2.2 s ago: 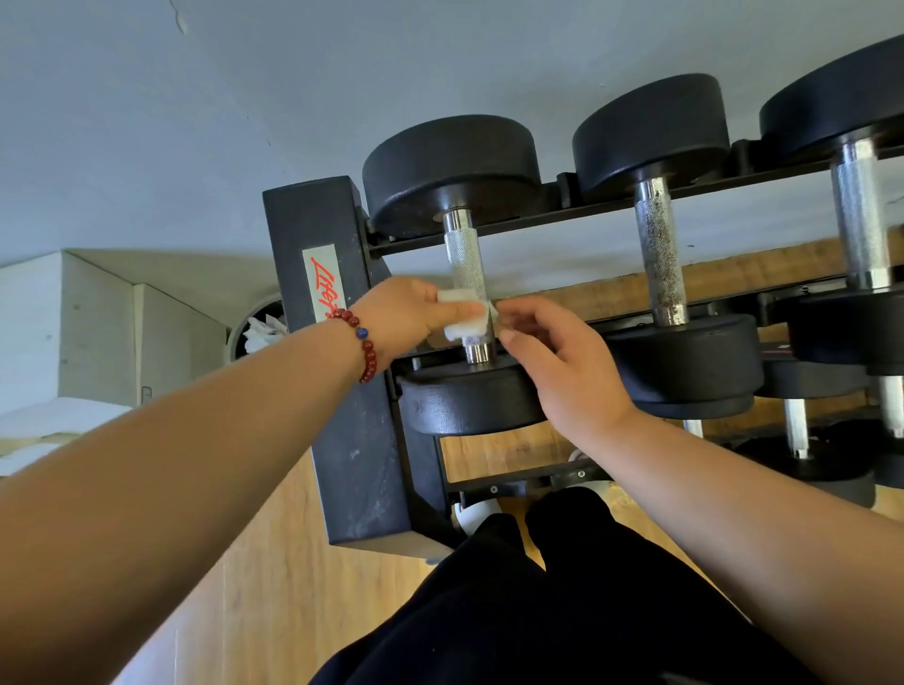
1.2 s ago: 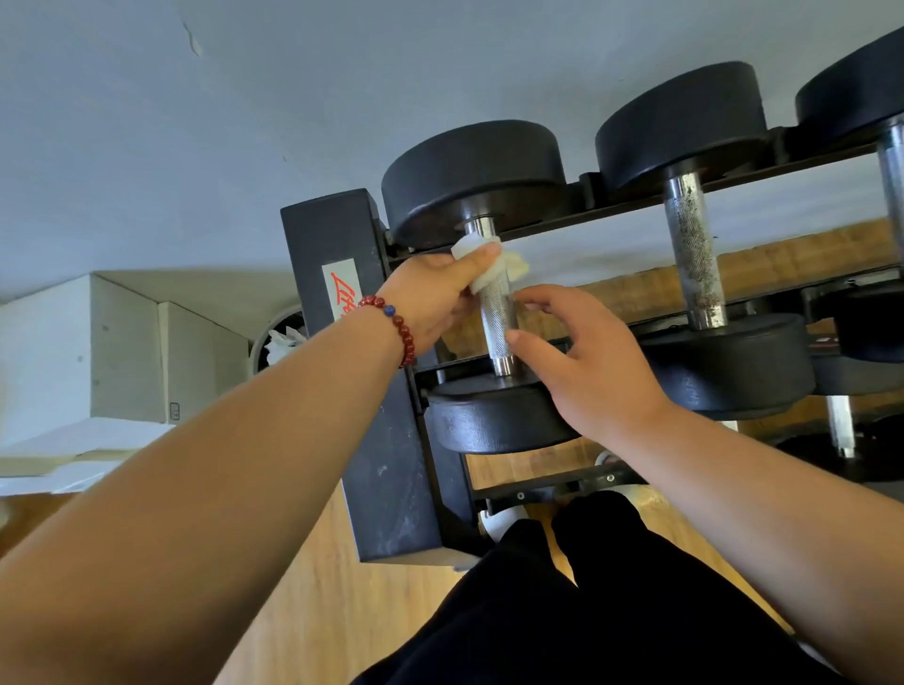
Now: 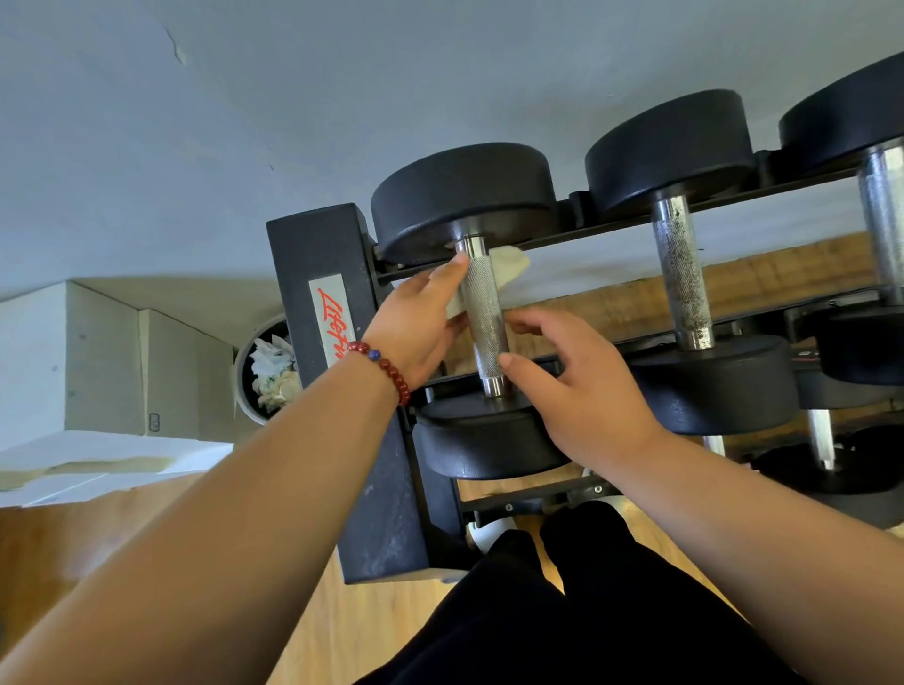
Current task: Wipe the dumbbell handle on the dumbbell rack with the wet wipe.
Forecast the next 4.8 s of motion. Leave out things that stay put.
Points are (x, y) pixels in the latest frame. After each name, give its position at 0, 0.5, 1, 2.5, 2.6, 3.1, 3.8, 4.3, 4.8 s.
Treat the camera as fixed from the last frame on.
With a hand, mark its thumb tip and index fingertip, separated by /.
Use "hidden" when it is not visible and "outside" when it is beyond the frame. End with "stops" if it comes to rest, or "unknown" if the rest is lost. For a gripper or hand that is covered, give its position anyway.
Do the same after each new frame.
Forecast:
white wet wipe: (497, 268) (504, 268) (498, 284) (459, 375) (464, 375) (461, 376) (452, 381) (452, 364) (502, 339)
left hand: (463, 253)/(487, 268) (474, 249)/(493, 267) (461, 274)/(491, 290) (456, 391)/(485, 364) (466, 390)/(497, 370) (472, 384)/(489, 381) (456, 380)/(474, 374) (458, 361)/(472, 326) (478, 389)/(500, 345)
right hand: (499, 352)/(496, 316) (499, 349)/(497, 316) (503, 353)/(494, 319) (507, 351)/(501, 312) (509, 351)/(501, 313) (511, 352)/(499, 312) (508, 350)/(499, 314) (510, 349)/(500, 313) (572, 346)/(567, 301)

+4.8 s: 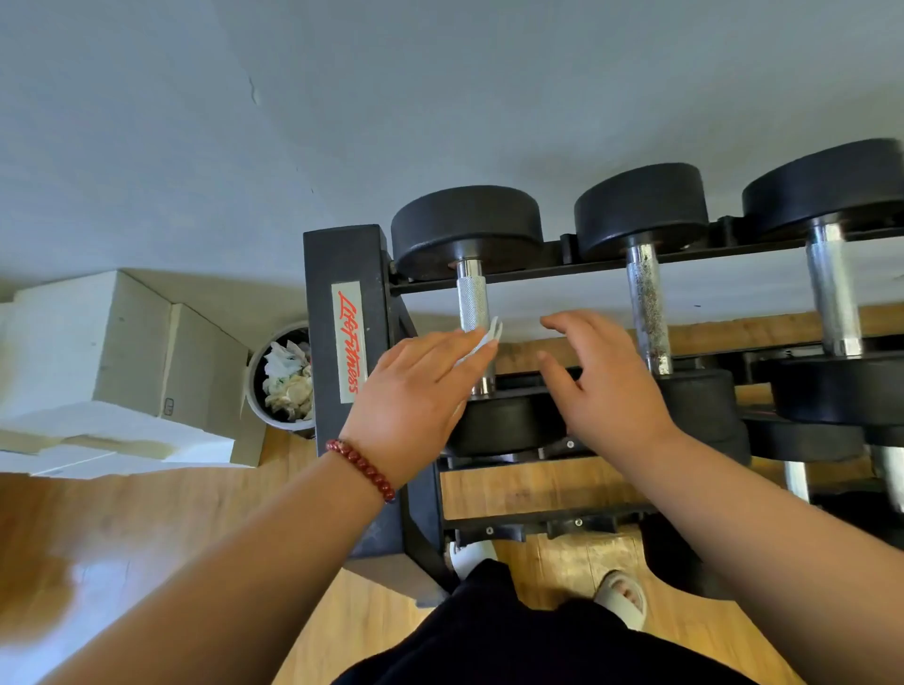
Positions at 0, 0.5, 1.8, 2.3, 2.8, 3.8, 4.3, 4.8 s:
white wet wipe: (483, 340) (597, 348) (660, 286) (666, 268) (628, 312) (660, 308) (657, 301) (656, 291)
left hand: (459, 378)/(482, 346) (546, 416)/(587, 362) (629, 271)/(633, 285) (650, 247)/(637, 262) (622, 309)/(599, 292) (663, 267)/(643, 280) (668, 260)/(637, 284) (687, 260)/(649, 273)
right hand: (540, 353)/(541, 317) (677, 378)/(676, 341) (693, 342)/(688, 320) (684, 346)/(673, 323) (684, 347)/(674, 325) (672, 339)/(670, 315) (679, 339)/(681, 313) (681, 340)/(681, 315)

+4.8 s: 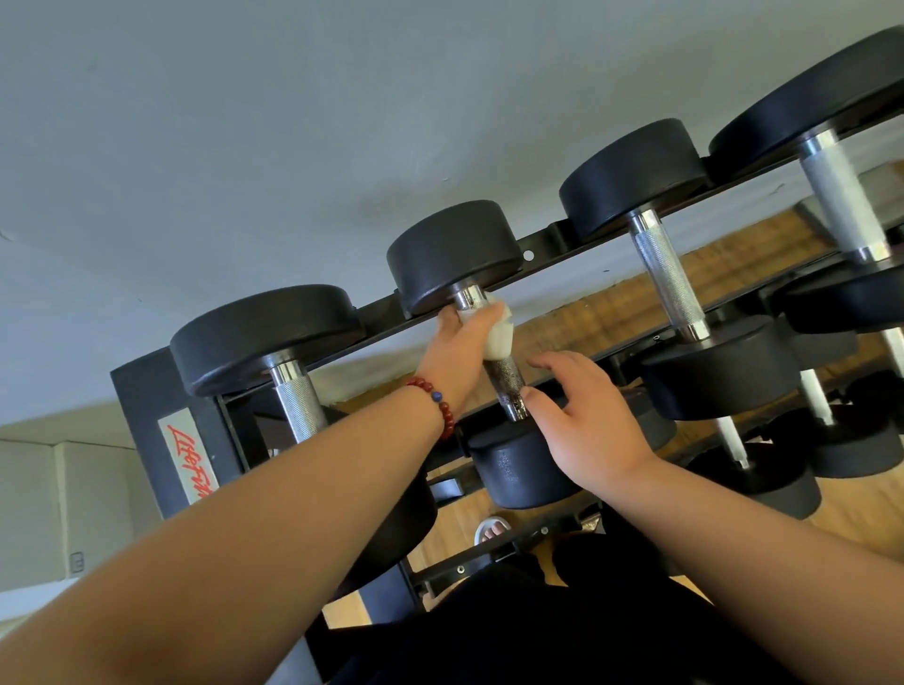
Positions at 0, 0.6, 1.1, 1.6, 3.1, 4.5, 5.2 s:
white wet wipe: (494, 331) (492, 323) (496, 330) (484, 307) (512, 379) (521, 349) (511, 357)
left hand: (508, 297)/(488, 309) (511, 307)/(502, 324) (505, 301)/(495, 319) (500, 273)/(490, 289) (548, 354)/(529, 370) (485, 350)/(486, 343) (460, 401)/(478, 379)
right hand: (526, 382)/(525, 350) (523, 385)/(521, 351) (522, 386)/(520, 354) (524, 388)/(522, 355) (527, 395)/(529, 362) (533, 347)/(532, 342) (532, 377)/(484, 366)

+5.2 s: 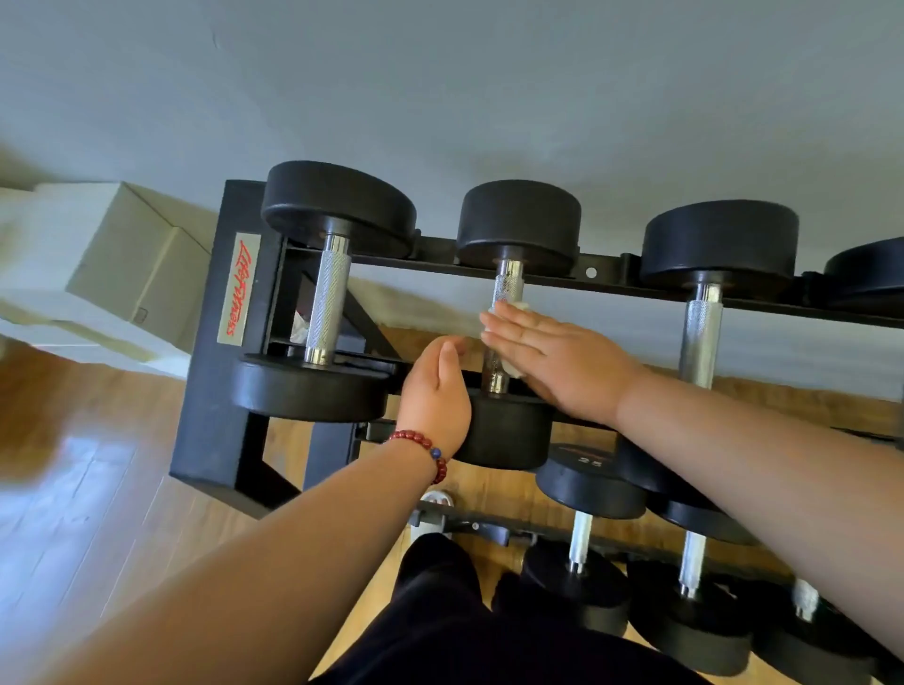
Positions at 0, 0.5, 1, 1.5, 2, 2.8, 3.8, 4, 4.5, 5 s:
white wet wipe: (511, 339) (515, 301) (514, 347) (513, 309) (505, 352) (492, 354) (500, 296) (506, 279) (522, 315) (536, 311)
left hand: (445, 342)/(472, 338) (444, 344)/(469, 339) (453, 359)/(468, 349) (446, 359)/(466, 351) stops
right hand: (519, 366)/(484, 331) (528, 324)/(491, 295) (525, 363)/(486, 348) (522, 336)/(489, 317) (529, 377)/(489, 370) (530, 387)/(488, 379) (522, 340)/(490, 317) (531, 308)/(497, 285) (539, 333)/(518, 312) (525, 301)/(516, 305)

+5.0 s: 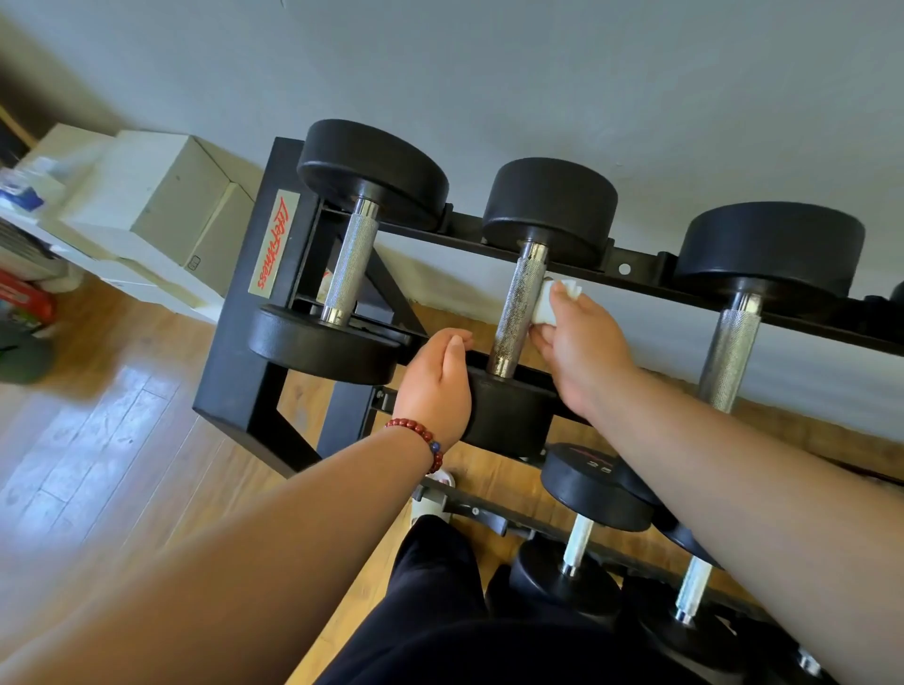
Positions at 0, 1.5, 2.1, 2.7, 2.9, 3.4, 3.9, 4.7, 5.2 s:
white wet wipe: (554, 299) (555, 268) (546, 286) (540, 322) (539, 320) (530, 351) (530, 356) (492, 334) (530, 342)
left hand: (450, 336)/(474, 334) (465, 332)/(477, 330) (456, 328)/(480, 331) (456, 328)/(475, 327) (455, 328)/(476, 328) (457, 329)/(477, 326) (454, 327)/(472, 328) (453, 329)/(469, 321) (452, 328)/(456, 315)
right hand: (545, 288)/(534, 291) (554, 260)/(533, 267) (541, 276)/(534, 269) (532, 317)/(519, 310) (531, 311)/(516, 328) (530, 330)/(518, 350) (532, 345)/(515, 332) (495, 332)/(483, 322) (523, 336)/(497, 323)

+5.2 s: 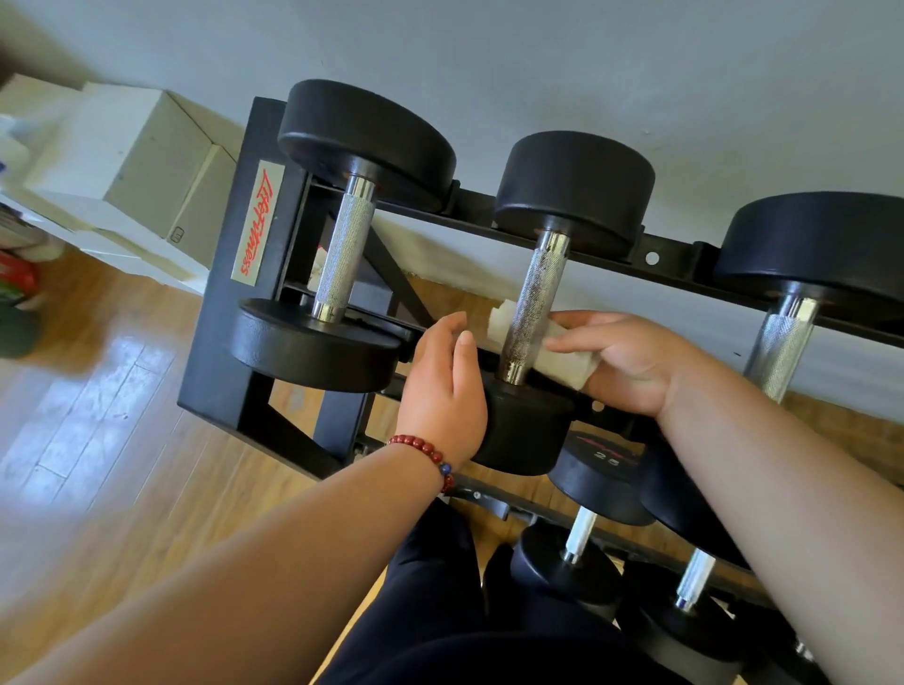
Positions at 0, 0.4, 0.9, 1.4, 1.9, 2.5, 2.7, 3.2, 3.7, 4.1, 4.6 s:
white wet wipe: (548, 349) (542, 348) (515, 332) (539, 313) (539, 330) (531, 344) (553, 292) (556, 307) (555, 303) (555, 294) (570, 312)
left hand: (460, 332)/(464, 313) (459, 333)/(464, 312) (459, 333)/(464, 311) (459, 333)/(464, 312) (459, 333)/(465, 313) (461, 333)/(464, 313) (472, 332)/(467, 308) (500, 315)/(488, 291) stops
right hand: (542, 344)/(510, 324) (544, 366)/(506, 334) (521, 352)/(505, 318) (533, 322)/(518, 296) (529, 326)/(513, 300) (524, 344)/(505, 319) (539, 286)/(525, 261) (547, 311)/(533, 276) (549, 300)/(543, 258) (551, 276)/(550, 249) (561, 305)/(559, 256)

